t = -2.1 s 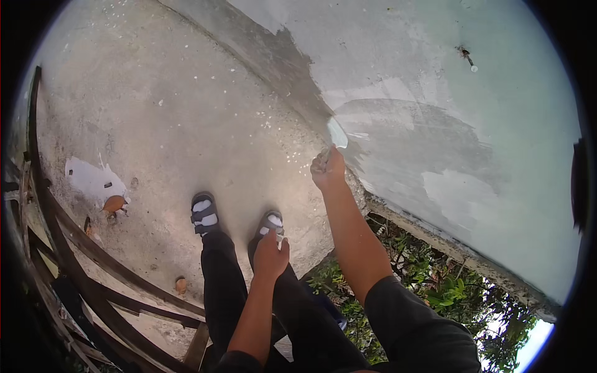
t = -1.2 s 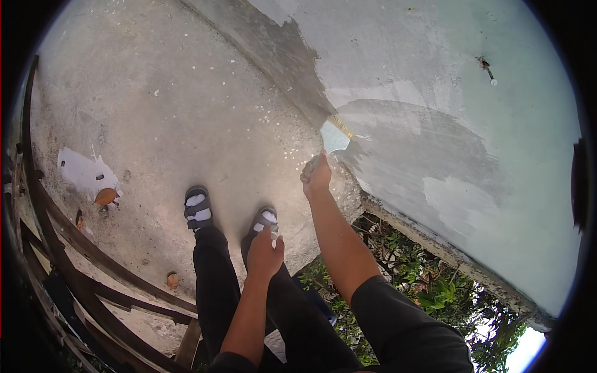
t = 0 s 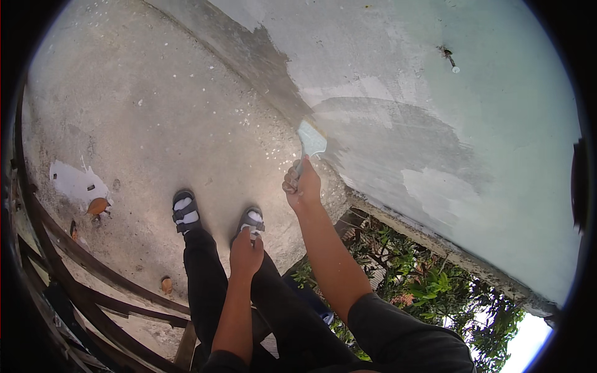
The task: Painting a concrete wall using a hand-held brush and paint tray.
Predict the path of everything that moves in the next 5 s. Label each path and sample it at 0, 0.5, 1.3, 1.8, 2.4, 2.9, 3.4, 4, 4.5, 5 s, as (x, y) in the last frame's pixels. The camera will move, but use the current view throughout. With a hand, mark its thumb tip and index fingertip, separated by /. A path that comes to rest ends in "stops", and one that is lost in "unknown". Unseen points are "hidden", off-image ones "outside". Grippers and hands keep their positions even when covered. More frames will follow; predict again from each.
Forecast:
wide pale blue paintbrush: (310, 145) (421, 151) (404, 147) (303, 139) (242, 260) (143, 318) (67, 337) (80, 322) (76, 323) (81, 325)
left hand: (259, 238)/(250, 231) (248, 269)/(241, 263) (237, 284)/(229, 272) (223, 286)/(214, 277) (259, 303)/(263, 284) (172, 360)/(158, 345) (89, 360)/(79, 349) (93, 338)/(86, 329) (93, 344)/(85, 333) (97, 347)/(89, 336)
right hand: (305, 158)/(297, 165) (399, 176)/(381, 179) (379, 169)/(359, 176) (298, 150)/(293, 164) (280, 282)/(260, 302) (184, 339)/(172, 336) (159, 323)/(163, 324) (171, 327)/(176, 328) (175, 327)/(180, 329) (178, 326)/(181, 329)

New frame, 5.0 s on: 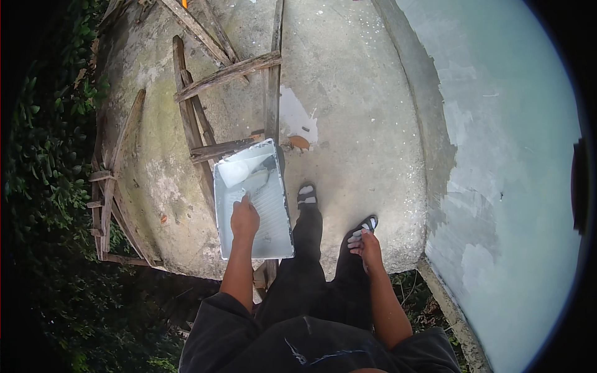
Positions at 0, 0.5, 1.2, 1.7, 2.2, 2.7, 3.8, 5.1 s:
wide pale blue paintbrush: (254, 183) (254, 182) (245, 187) (237, 187) (237, 184) (244, 178) (240, 179) (457, 228)
left hand: (250, 205)/(246, 194) (251, 206)/(246, 197) (244, 211)/(239, 202) (236, 209)/(231, 201) (236, 209)/(232, 198) (243, 202)/(238, 189) (239, 200)/(236, 187) (440, 246)/(441, 228)
right hand: (364, 231)/(356, 235) (358, 229)/(350, 233) (296, 227)/(303, 222) (296, 229)/(300, 221) (290, 231)/(295, 222) (287, 232)/(296, 224) (303, 231)/(311, 224) (447, 237)/(444, 234)

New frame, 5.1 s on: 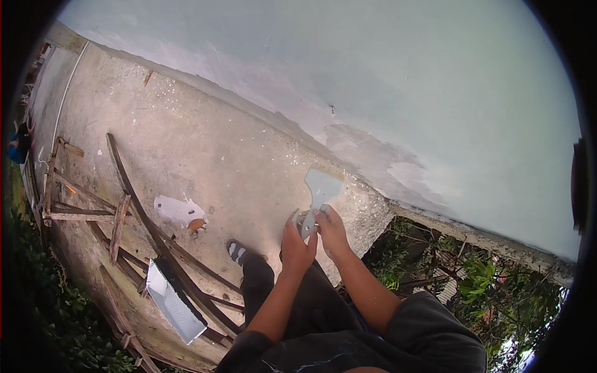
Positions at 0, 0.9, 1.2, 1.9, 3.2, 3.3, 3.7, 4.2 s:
wide pale blue paintbrush: (320, 193) (319, 155) (324, 149) (325, 146) (316, 150) (312, 151) (312, 154) (336, 150)
left hand: (312, 230)/(294, 215) (269, 236)/(258, 223) (274, 234)/(264, 222) (290, 234)/(284, 226) (299, 235)/(296, 230) stops
right hand: (316, 212)/(312, 211) (314, 165)/(310, 165) (324, 160)/(318, 160) (317, 159)/(314, 157) (310, 163)/(309, 161) (306, 162)/(305, 160) (313, 157)/(310, 157) (330, 168)/(327, 165)

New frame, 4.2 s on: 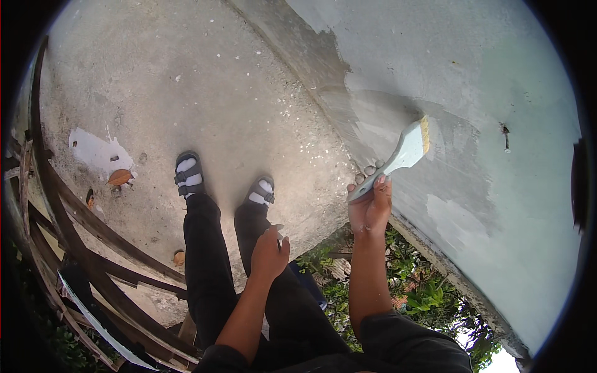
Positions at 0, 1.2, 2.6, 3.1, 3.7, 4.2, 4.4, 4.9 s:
wide pale blue paintbrush: (405, 152) (338, 128) (404, 130) (396, 108) (338, 103) (421, 186) (456, 238) (538, 298)
left hand: (286, 240)/(280, 228) (262, 244)/(256, 235) (215, 272)/(209, 262) (219, 270)/(212, 259) (205, 273)/(198, 262) (260, 283)/(246, 266) (367, 309)/(355, 287) (510, 342)/(496, 325)
right hand: (383, 175)/(376, 164) (338, 138)/(329, 134) (396, 153)/(380, 144) (372, 120)/(364, 111) (340, 110)/(330, 107) (405, 214)/(392, 202) (430, 280)/(418, 264) (508, 335)/(507, 327)

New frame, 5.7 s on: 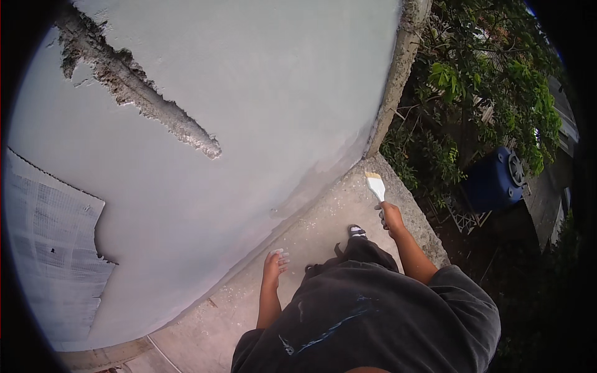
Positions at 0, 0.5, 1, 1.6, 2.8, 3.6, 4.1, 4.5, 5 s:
wide pale blue paintbrush: (377, 188) (376, 167) (355, 145) (357, 146) (383, 150) (375, 142) (375, 142) (373, 137) (372, 145)
left hand: (277, 253)/(282, 251) (288, 239)/(291, 240) (307, 265)/(304, 267) (311, 261)/(308, 264) (325, 250)/(323, 249) (349, 256)/(347, 257) (360, 249)/(356, 250) (361, 247)/(357, 248) (368, 253)/(364, 254)
right hand: (383, 204)/(376, 209) (382, 176)/(386, 178) (364, 151)/(366, 155) (361, 150)/(363, 153) (388, 157)/(391, 160) (378, 146)/(380, 150) (380, 146)/(382, 148) (379, 144)/(380, 145) (378, 151)/(382, 151)

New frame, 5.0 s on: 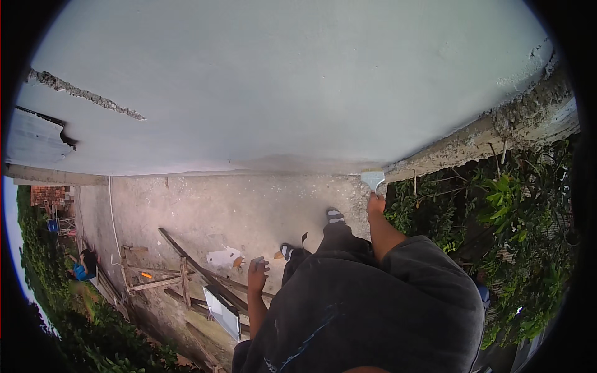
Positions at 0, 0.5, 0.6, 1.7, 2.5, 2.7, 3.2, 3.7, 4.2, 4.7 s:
wide pale blue paintbrush: (373, 181) (332, 170) (332, 172) (349, 167) (274, 194) (229, 223) (189, 279) (208, 306) (220, 304) (222, 304)
left hand: (262, 262)/(263, 259) (264, 276)/(265, 274) (263, 276)/(264, 273) (265, 271)/(266, 269) (266, 259)/(269, 255) (249, 263)/(255, 253) (202, 285)/(203, 279) (218, 312)/(219, 311) (228, 309)/(225, 307) (229, 307)/(226, 306)
right hand: (371, 191)/(377, 193) (334, 179)/(333, 184) (334, 182)/(334, 187) (347, 174)/(348, 178) (291, 201)/(293, 205) (250, 225)/(253, 229) (200, 281)/(204, 284) (206, 273)/(210, 273) (235, 259)/(240, 260) (233, 263)/(238, 263)

